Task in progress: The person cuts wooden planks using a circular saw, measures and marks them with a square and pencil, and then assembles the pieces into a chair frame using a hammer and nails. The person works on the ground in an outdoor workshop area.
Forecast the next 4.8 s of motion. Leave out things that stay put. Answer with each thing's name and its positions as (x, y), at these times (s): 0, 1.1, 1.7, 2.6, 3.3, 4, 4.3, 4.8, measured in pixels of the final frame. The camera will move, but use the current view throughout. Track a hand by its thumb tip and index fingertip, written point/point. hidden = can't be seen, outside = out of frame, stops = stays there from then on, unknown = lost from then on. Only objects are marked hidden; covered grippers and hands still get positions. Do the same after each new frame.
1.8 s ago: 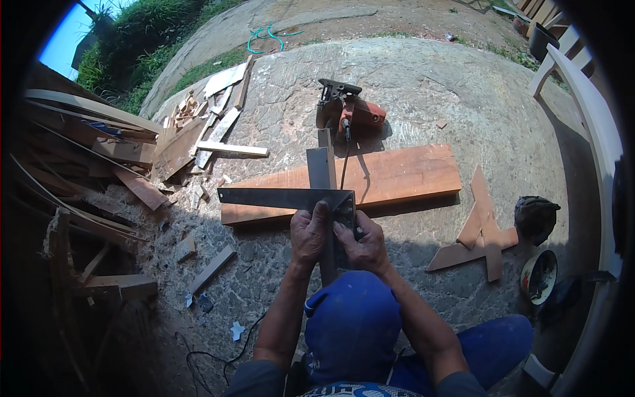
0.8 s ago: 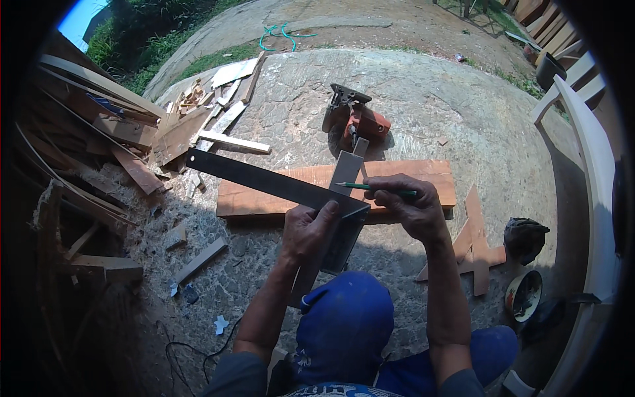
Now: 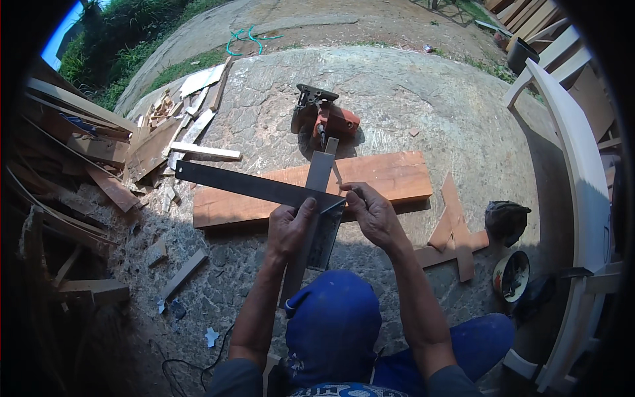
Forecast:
metal try square: (273, 191) (475, 270) (482, 261) stops
green pencil: (339, 202) (474, 313) (466, 314) stops
pale wooden chair piece: (307, 223) (402, 187) (396, 183) (396, 183) (409, 181) stops
cross-shaped plywood cutting guide: (456, 234) (456, 234) (456, 234) (458, 223) (387, 185) (384, 181) (384, 181) (376, 184)
left hand: (313, 201)/(316, 213) (416, 196)/(416, 178) (344, 173)/(340, 152) (366, 194)/(366, 175) (370, 195)/(349, 183) stops
right hand: (349, 196)/(347, 196) (477, 308)/(478, 308) (448, 242)/(457, 234) (452, 256)/(455, 259) (395, 219)/(402, 223) (395, 217)/(396, 215) (396, 216)/(397, 215) (420, 210)/(421, 209)

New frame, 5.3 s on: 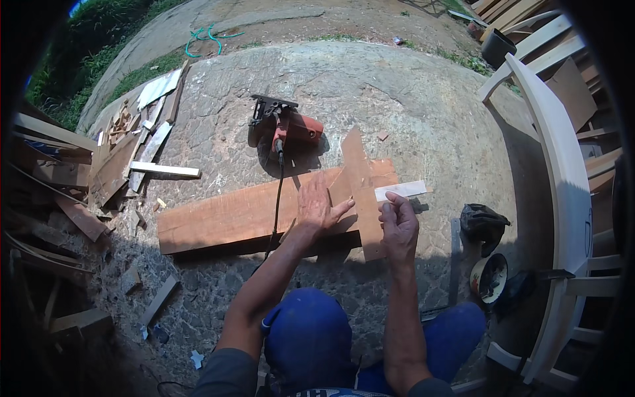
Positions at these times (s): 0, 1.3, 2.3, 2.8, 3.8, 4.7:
red circular saw: (284, 127) (286, 93) (462, 273) (456, 288) (456, 279) (420, 248)
left hand: (349, 204)/(322, 178) (243, 199)/(235, 191) (346, 205)/(323, 186) (335, 210)/(334, 201) (344, 208)/(322, 201) (353, 203)/(334, 198)
right hand: (384, 206)/(384, 199) (280, 130)/(268, 122) (452, 309)/(472, 267) (448, 318)/(465, 281) (451, 306)/(466, 273) (421, 276)/(429, 261)

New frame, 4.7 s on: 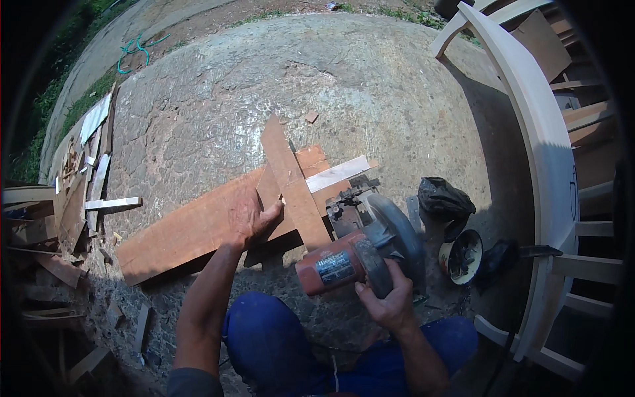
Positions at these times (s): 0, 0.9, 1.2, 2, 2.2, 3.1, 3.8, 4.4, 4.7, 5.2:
cross-shaped plywood cutting guide: (290, 189) (290, 182) (288, 181) (290, 181) (290, 180) (290, 181) (291, 177) (292, 176) (293, 174) (300, 199)
red circular saw: (359, 250) (340, 239) (335, 232) (332, 233) (332, 233) (317, 214) (310, 203) (306, 192) (297, 177) (281, 153)
right hand: (360, 285)/(370, 266) (349, 275)/(357, 265) (343, 268)/(354, 261) (350, 273)/(357, 259) (350, 273)/(359, 261) (349, 252)/(356, 237) (344, 242)/(350, 227) (339, 231)/(346, 216) (332, 217)/(339, 206) (313, 168)/(315, 159)

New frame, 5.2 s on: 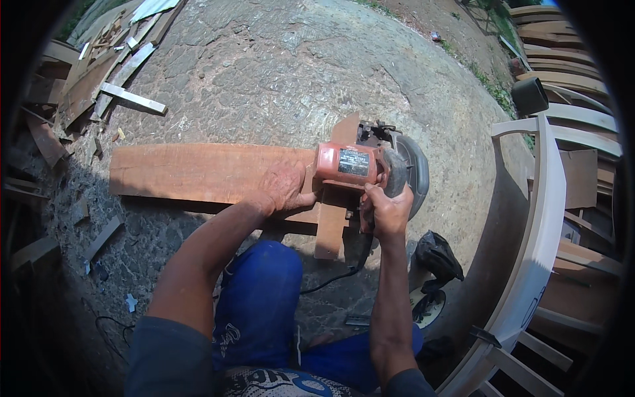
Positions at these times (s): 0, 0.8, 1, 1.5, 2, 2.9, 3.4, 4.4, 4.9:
pale wooden chair piece: (358, 194) (358, 194) (358, 194) (358, 194) (358, 194) (358, 194) (358, 194) (335, 163) (441, 281)
cross-shaped plywood cutting guide: (333, 197) (329, 191) (329, 191) (329, 191) (329, 191) (329, 191) (329, 191) (351, 289) (375, 284)
red circular saw: (372, 169) (326, 119) (252, 95) (224, 50) (208, 74) (197, 95) stops
left hand: (313, 197)/(295, 177) (232, 177)/(218, 165) (167, 201)/(158, 199) (178, 212)/(168, 209) (180, 214)/(168, 210) (173, 211)/(162, 209) (146, 202)/(142, 197) (300, 161)/(294, 150) (385, 252)/(399, 236)
right hand: (371, 184)/(376, 177) (337, 141)/(356, 107) (249, 99)/(258, 50) (225, 94)/(222, 91) (205, 110)/(206, 107) (152, 169)/(151, 162) (367, 217)/(374, 222) (345, 299)/(341, 295) (368, 287)/(372, 279)

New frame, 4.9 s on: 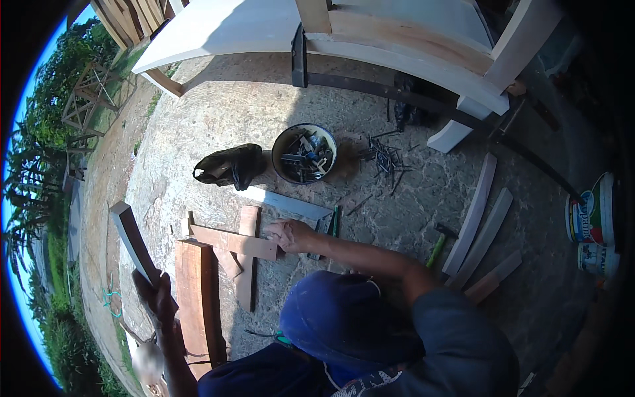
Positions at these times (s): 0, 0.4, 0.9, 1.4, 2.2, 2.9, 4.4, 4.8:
pale wooden chair piece: (141, 256) (222, 180) (350, 152) (367, 175) (328, 189) (343, 210) (440, 213) (439, 225)
flat wooden glue stick: hidden hidden hidden hidden outside (375, 390) (470, 274) (465, 283)
left hand: (164, 274)/(153, 268) (209, 211)/(195, 188) (348, 171)/(347, 147) (353, 190)/(363, 166) (370, 187)/(392, 170) (397, 229)/(408, 218) (439, 249)/(451, 222) (432, 256)/(448, 229)
right hand: (275, 238)/(273, 230) (343, 197)/(339, 194) (420, 217)/(419, 213) (375, 237)/(378, 232) (378, 386)/(378, 388) outside (471, 305)/(483, 285) (472, 311)/(481, 286)

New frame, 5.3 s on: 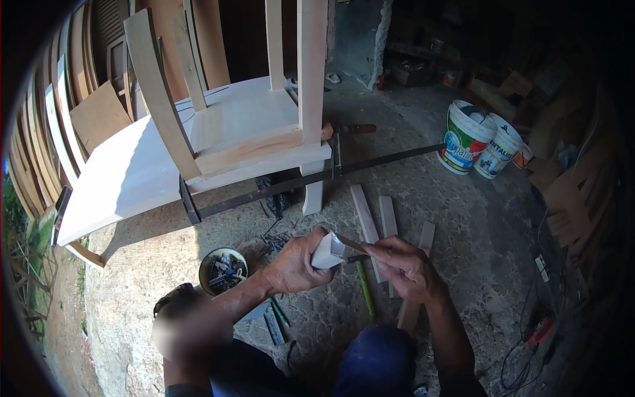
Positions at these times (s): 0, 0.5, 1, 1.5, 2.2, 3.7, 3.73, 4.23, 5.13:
pale wooden chair piece: (326, 252) (315, 235) (321, 218) (312, 221) (311, 226) (282, 230) (285, 231) (321, 245) (305, 201)
flat wooden glue stick: (357, 248) (388, 258) (391, 253) (375, 247) (387, 236) (444, 330) (444, 337) (452, 383) hidden
left hand: (333, 271)/(328, 248) (325, 242)/(319, 227) (261, 194)/(277, 195) (251, 207)/(270, 209) (251, 210)/(266, 214) (236, 207)/(250, 209) (238, 206)/(252, 208) (272, 201)/(280, 208) (296, 182)/(284, 167)
right hand: (381, 265)/(366, 247) (402, 277)/(389, 256) (396, 262)/(391, 238) (382, 270)/(382, 247) (396, 259)/(395, 239) (454, 316)/(453, 312) (457, 327)/(456, 324) (456, 391)/(450, 389) (309, 226)/(315, 204)

